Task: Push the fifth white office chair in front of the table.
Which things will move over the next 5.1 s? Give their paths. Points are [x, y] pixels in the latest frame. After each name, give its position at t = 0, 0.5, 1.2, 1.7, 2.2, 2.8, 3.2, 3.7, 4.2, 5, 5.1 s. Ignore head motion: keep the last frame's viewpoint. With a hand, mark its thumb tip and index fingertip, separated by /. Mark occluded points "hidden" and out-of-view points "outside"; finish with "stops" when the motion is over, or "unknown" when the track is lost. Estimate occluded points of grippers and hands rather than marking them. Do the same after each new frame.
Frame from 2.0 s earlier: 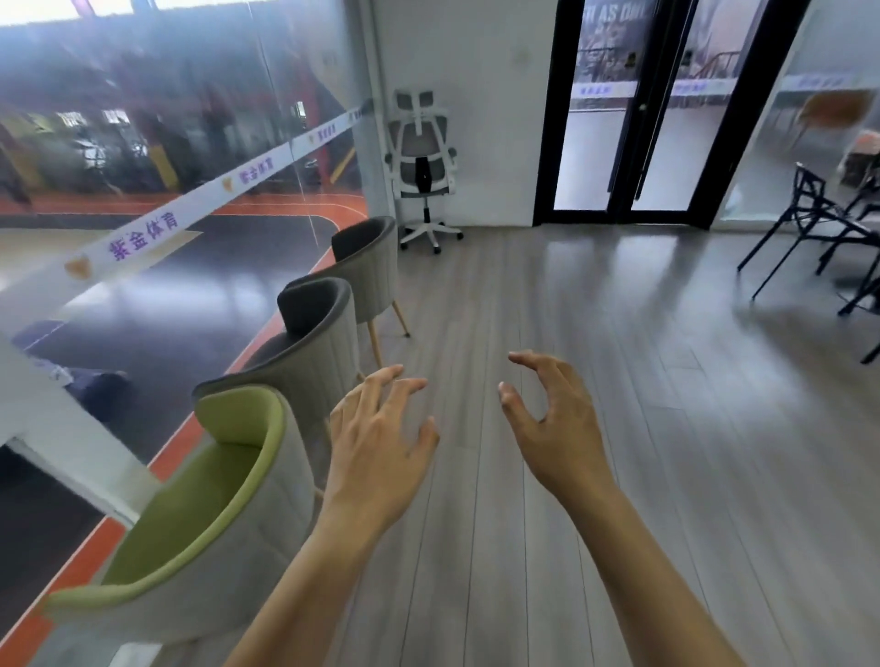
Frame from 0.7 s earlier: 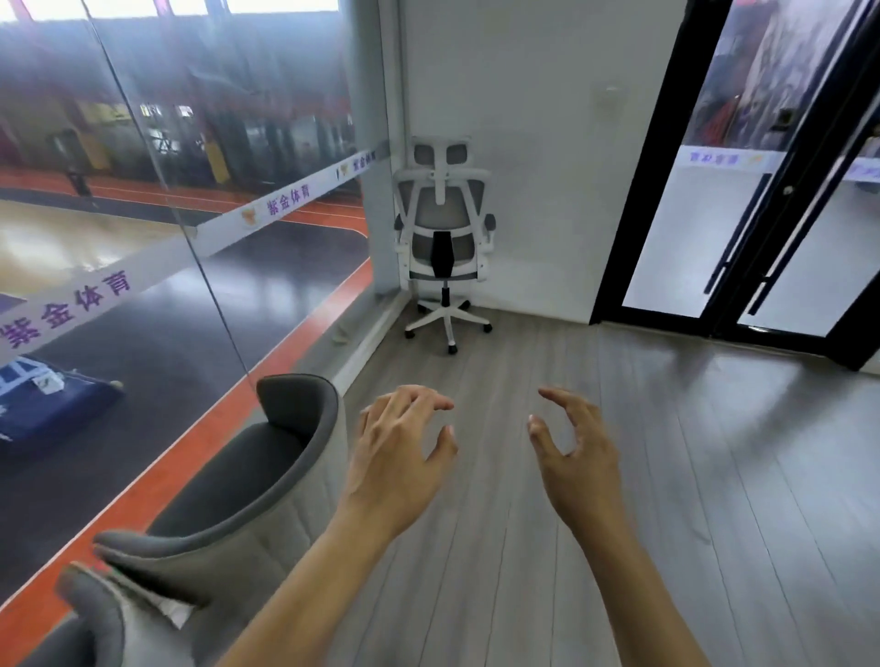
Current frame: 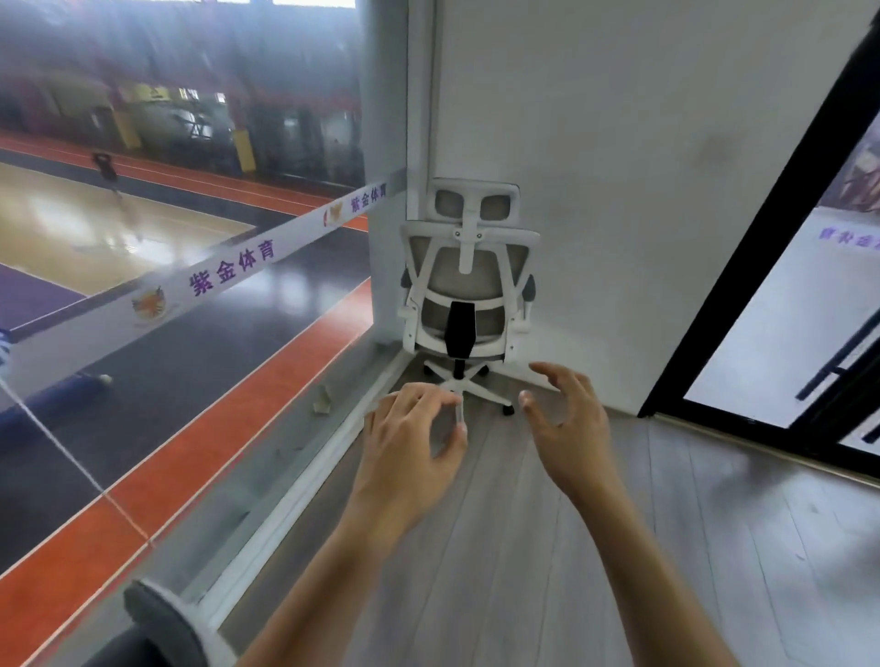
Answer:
white office chair with gray mesh: [465, 296] [465, 296] [468, 297] [486, 320] [545, 365] [635, 483] [705, 643] outside hidden hidden hidden
left hand: [461, 423]/[462, 404] [460, 240]/[461, 238] [431, 217]/[429, 213] [436, 235]/[440, 229] [494, 249]/[503, 248] [607, 324]/[621, 322] [713, 429]/[736, 430] outside unknown
right hand: [523, 392]/[527, 365] [503, 229]/[506, 220] [477, 220]/[496, 225] [491, 234]/[502, 244] [542, 275]/[552, 287] [632, 378]/[647, 402] [701, 520]/[742, 569] outside unknown

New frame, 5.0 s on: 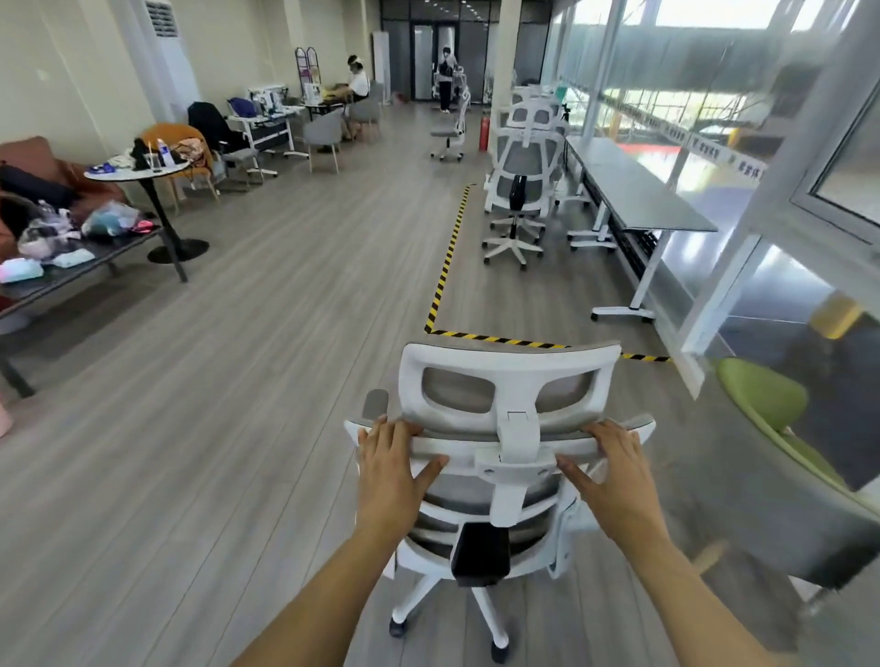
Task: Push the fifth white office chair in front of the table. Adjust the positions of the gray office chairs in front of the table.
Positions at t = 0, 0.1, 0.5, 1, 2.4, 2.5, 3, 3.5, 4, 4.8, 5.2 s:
white office chair with gray mesh: [495, 484] [494, 443] [507, 309] [510, 229] [530, 164] [529, 161] [557, 283] [557, 283] [557, 283] hidden hidden
left hand: [443, 457]/[421, 436] [447, 411]/[427, 392] [474, 288]/[462, 278] [488, 218]/[478, 212] [509, 159]/[510, 148] [509, 158]/[509, 147] [483, 143]/[484, 137] [452, 137]/[454, 133] [445, 125]/[446, 121] [443, 111]/[445, 109] [452, 107]/[454, 105]
right hand: [559, 463]/[581, 433] [550, 417]/[571, 395] [541, 292]/[558, 281] [535, 221]/[547, 217] [548, 163]/[555, 155] [548, 158]/[553, 153] [503, 141]/[507, 137] [469, 137]/[472, 134] [460, 127]/[462, 123] [457, 113]/[459, 109] [465, 109]/[468, 106]

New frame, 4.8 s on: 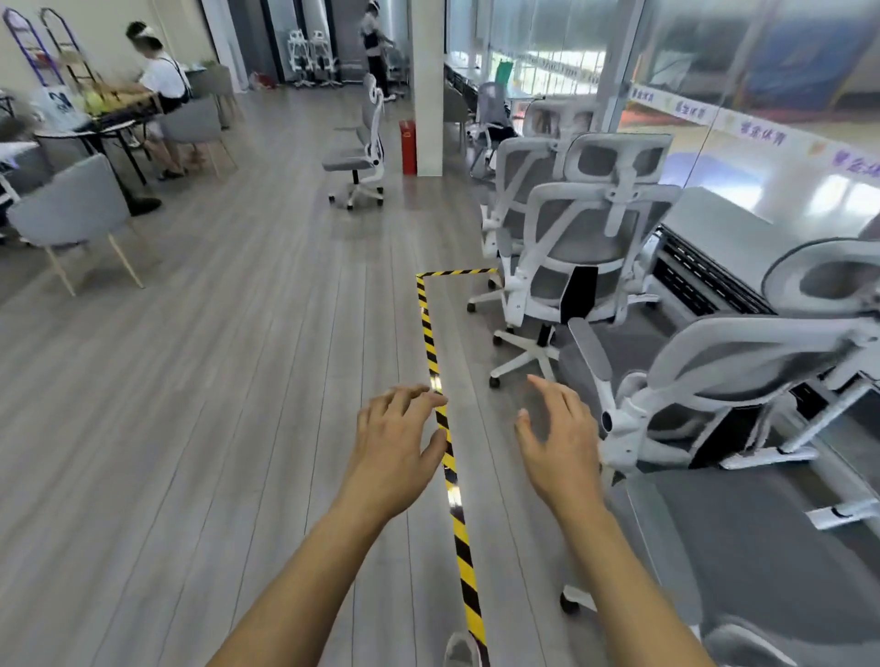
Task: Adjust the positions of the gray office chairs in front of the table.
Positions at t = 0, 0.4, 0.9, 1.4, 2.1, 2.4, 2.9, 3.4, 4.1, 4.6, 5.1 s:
gray mesh office chair, white frame: [529, 179] [529, 179] [529, 179] [529, 179] [528, 167] [532, 182] [520, 182] [518, 184] [526, 191] [552, 195] [559, 200]
left hand: [440, 424]/[445, 395] [435, 270]/[438, 257] [427, 200]/[431, 193] [467, 160]/[471, 154] [510, 146]/[517, 133] [509, 153]/[518, 141] [488, 131]/[494, 130] [490, 128]/[489, 124] [500, 118]/[506, 116] [528, 119]/[532, 115] [527, 122]/[535, 113]
right hand: [524, 410]/[532, 377] [489, 265]/[494, 249] [471, 190]/[476, 180] [502, 160]/[508, 151] [540, 136]/[549, 129] [537, 142]/[546, 135] [547, 136]/[555, 132] [524, 136]/[540, 134] [517, 130]/[528, 131] [543, 128]/[554, 131] [546, 126]/[558, 128]

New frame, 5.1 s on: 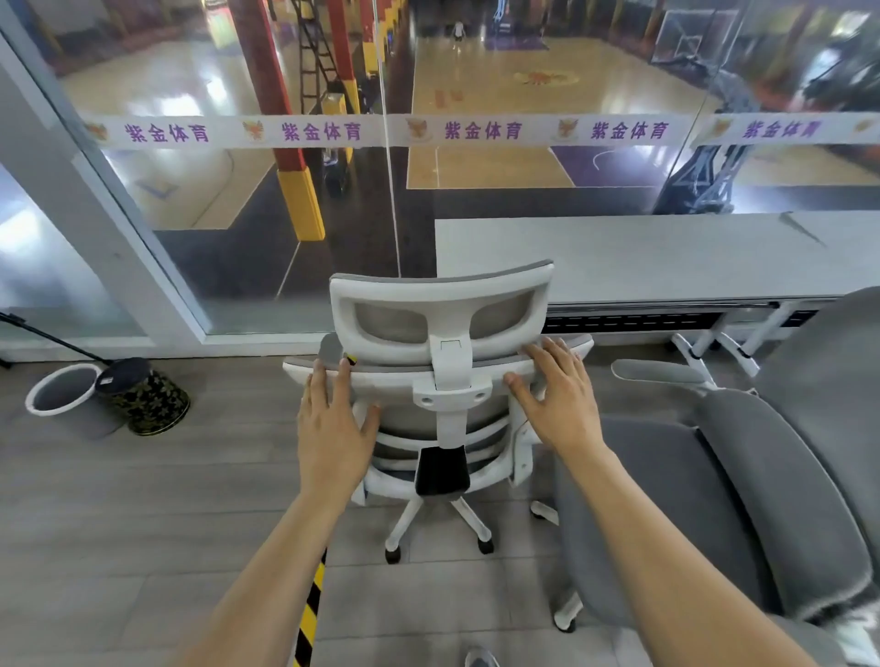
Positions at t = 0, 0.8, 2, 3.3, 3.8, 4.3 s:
gray mesh office chair, white frame: [443, 410] [414, 404] stops
gray mesh office chair, white frame: [756, 481] [756, 481] [744, 451] [756, 551] [730, 512] [681, 442]
left hand: [375, 407]/[348, 364] [755, 548]/[751, 499] outside outside outside outside/[848, 412]
right hand: [512, 376]/[529, 350] outside outside outside outside outside

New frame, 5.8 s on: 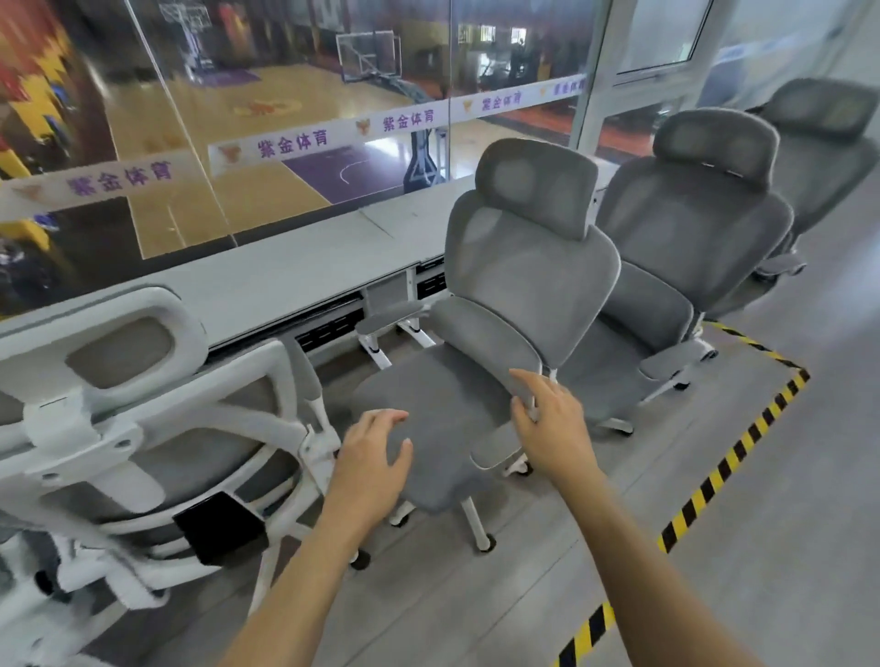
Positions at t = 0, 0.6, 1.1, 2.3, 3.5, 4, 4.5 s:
gray mesh office chair, white frame: [502, 323] [502, 323] [477, 328] [489, 378] [539, 416] [472, 371] [454, 356]
left hand: [417, 435]/[418, 411] [626, 308]/[615, 290] [625, 260]/[602, 247] [597, 361]/[581, 347] [610, 388]/[575, 392] [490, 303]/[464, 305] [470, 295]/[450, 285]
right hand: [525, 399]/[520, 373] [684, 313]/[679, 292] [708, 268]/[700, 252] [661, 275]/[642, 253] [665, 311]/[655, 311] [564, 256]/[564, 261] [549, 244]/[545, 241]

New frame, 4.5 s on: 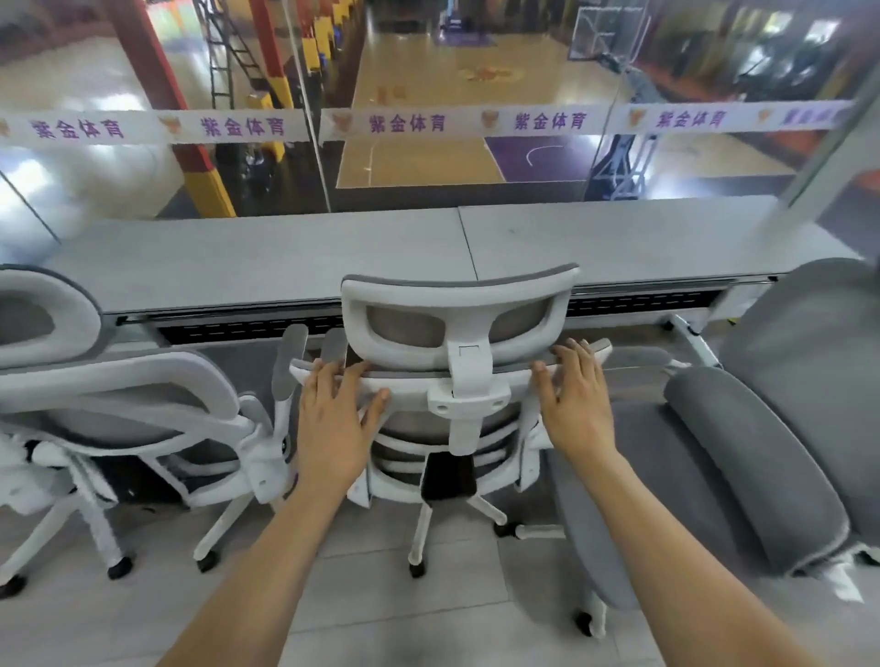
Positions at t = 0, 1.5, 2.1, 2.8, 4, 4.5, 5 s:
gray mesh office chair, white frame: [454, 415] [536, 429] stops
gray office chair, large white headrest: [756, 447] [756, 447] [766, 425] outside outside [879, 408] outside
left hand: [379, 396]/[366, 370] outside outside outside outside [868, 399]/[839, 351] outside
right hand: [542, 366]/[553, 353] outside outside outside outside outside outside

